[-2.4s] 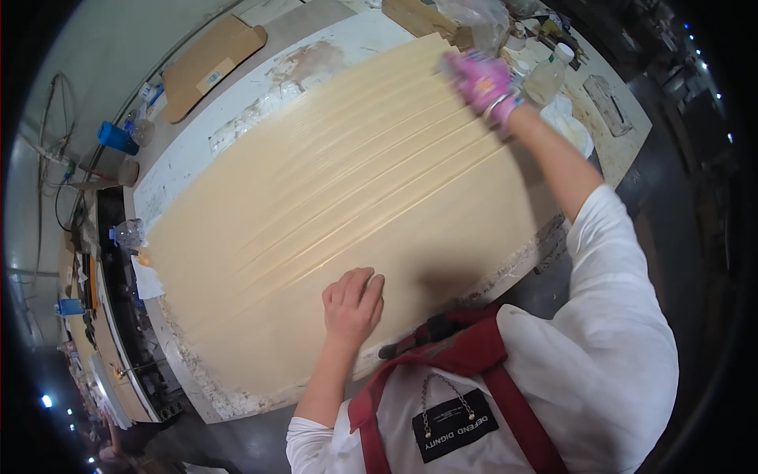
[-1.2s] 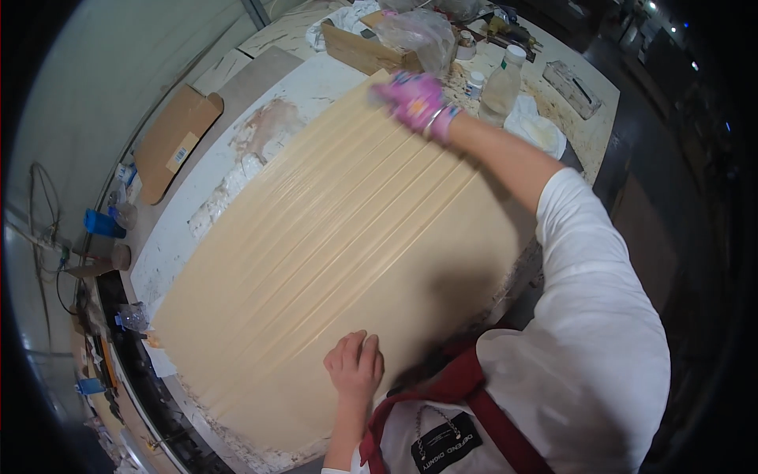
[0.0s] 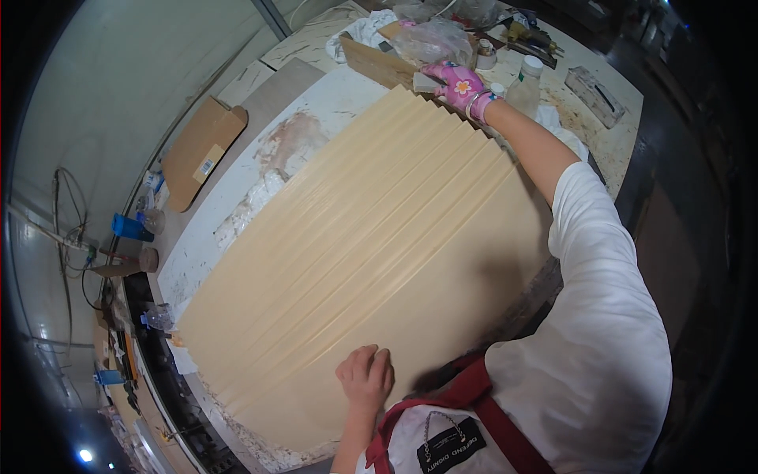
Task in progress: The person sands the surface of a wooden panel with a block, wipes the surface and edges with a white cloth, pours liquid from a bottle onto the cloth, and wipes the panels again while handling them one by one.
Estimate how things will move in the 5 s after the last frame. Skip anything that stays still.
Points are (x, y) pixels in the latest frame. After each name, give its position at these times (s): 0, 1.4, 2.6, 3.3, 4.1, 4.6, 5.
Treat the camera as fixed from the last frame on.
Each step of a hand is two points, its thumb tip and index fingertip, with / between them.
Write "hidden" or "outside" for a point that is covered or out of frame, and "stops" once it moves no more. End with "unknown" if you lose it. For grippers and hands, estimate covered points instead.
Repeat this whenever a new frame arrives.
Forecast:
small grey sanding block: (424, 82) (426, 79) (412, 68) (415, 72) (418, 73) (422, 65) (425, 72)
right hand: (438, 92)/(424, 71) (437, 90)/(422, 71) (410, 79)/(417, 58) (410, 85)/(424, 63) (412, 81)/(429, 64) (414, 76)/(431, 58) (417, 86)/(422, 57)

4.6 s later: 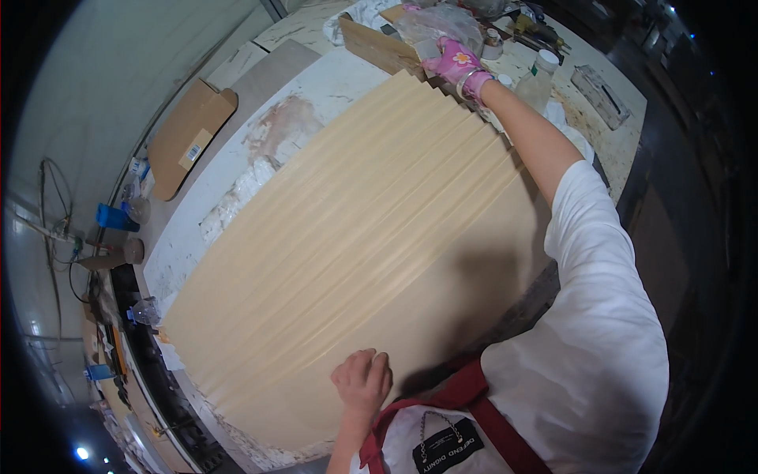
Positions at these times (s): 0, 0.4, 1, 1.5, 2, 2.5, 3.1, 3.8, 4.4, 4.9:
small grey sanding block: (428, 51) (432, 57) (326, 138) (432, 60) (302, 169) (254, 238) (220, 297) (227, 331) (308, 336) (356, 301)
staggered stack of light wooden panels: (358, 254) (358, 254) (358, 254) (358, 254) (358, 254) (358, 254) (349, 269) (350, 264) (358, 264) (358, 256)
left hand: (379, 362)/(384, 354) (380, 363)/(384, 355) (380, 365)/(383, 355) (382, 363)/(384, 355) (382, 366)/(384, 357) (329, 374)/(328, 371) (231, 401)/(220, 390) (232, 397)/(220, 387) (228, 394)/(215, 385) (226, 394)/(213, 385)
right hand: (418, 62)/(437, 44) (423, 73)/(429, 42) (336, 154)/(341, 150) (429, 70)/(428, 50) (306, 171)/(318, 171) (259, 219)/(274, 207) (232, 294)/(241, 286) (232, 338)/(237, 321) (332, 349)/(324, 338) (382, 296)/(360, 278)

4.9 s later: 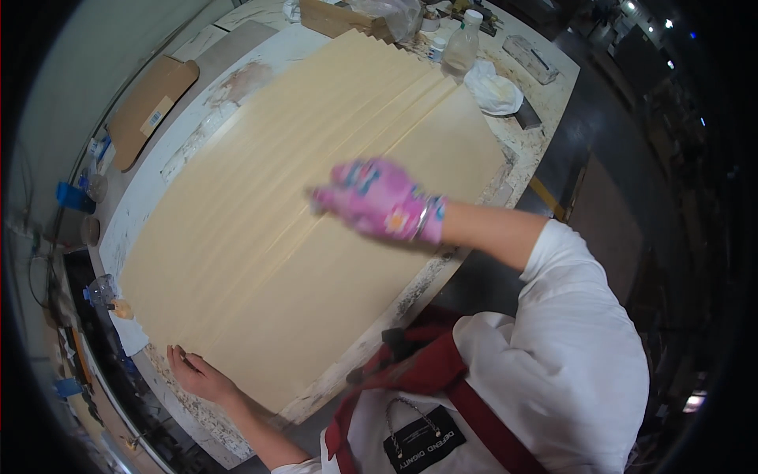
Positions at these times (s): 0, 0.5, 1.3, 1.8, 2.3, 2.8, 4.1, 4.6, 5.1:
small grey sanding block: (317, 199) (246, 277) (286, 169) (304, 119) (234, 221) (190, 356) (185, 368) (182, 378) (172, 311)
staggered stack of light wooden panels: (310, 213) (298, 223) (291, 228) (293, 231) (293, 238) (292, 233) stops
left hand: (186, 355)/(172, 348) (188, 354)/(179, 346) (217, 376)/(182, 372) (227, 373)/(202, 368) (229, 372)/(201, 365) (228, 370)/(203, 360) (236, 367)/(202, 360) stops
right hand: (342, 191)/(320, 176) (264, 275)/(268, 268) (286, 183)/(271, 156) (310, 126)/(295, 104) (241, 239)/(224, 214) (207, 354)/(193, 349) (210, 375)/(193, 370) (196, 374)/(184, 370) (180, 322)/(166, 308)

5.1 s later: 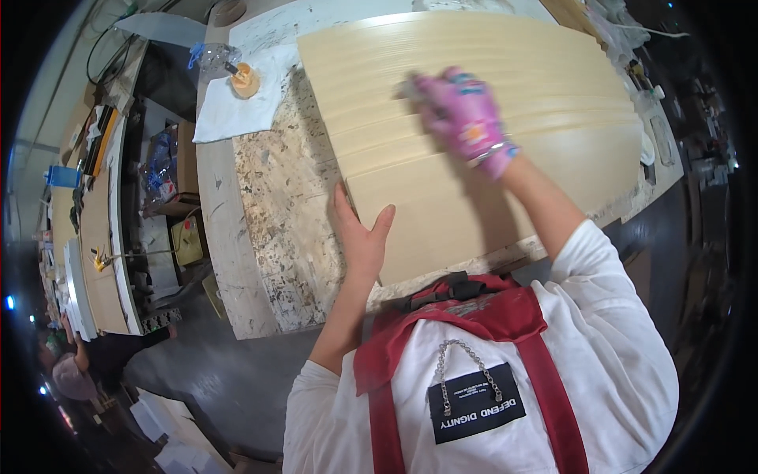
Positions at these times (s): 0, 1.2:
small grey sanding block: (411, 90) (452, 80)
left hand: (390, 209)/(336, 185) (373, 192)/(317, 154)
right hand: (412, 106)/(401, 84) (463, 102)/(459, 93)

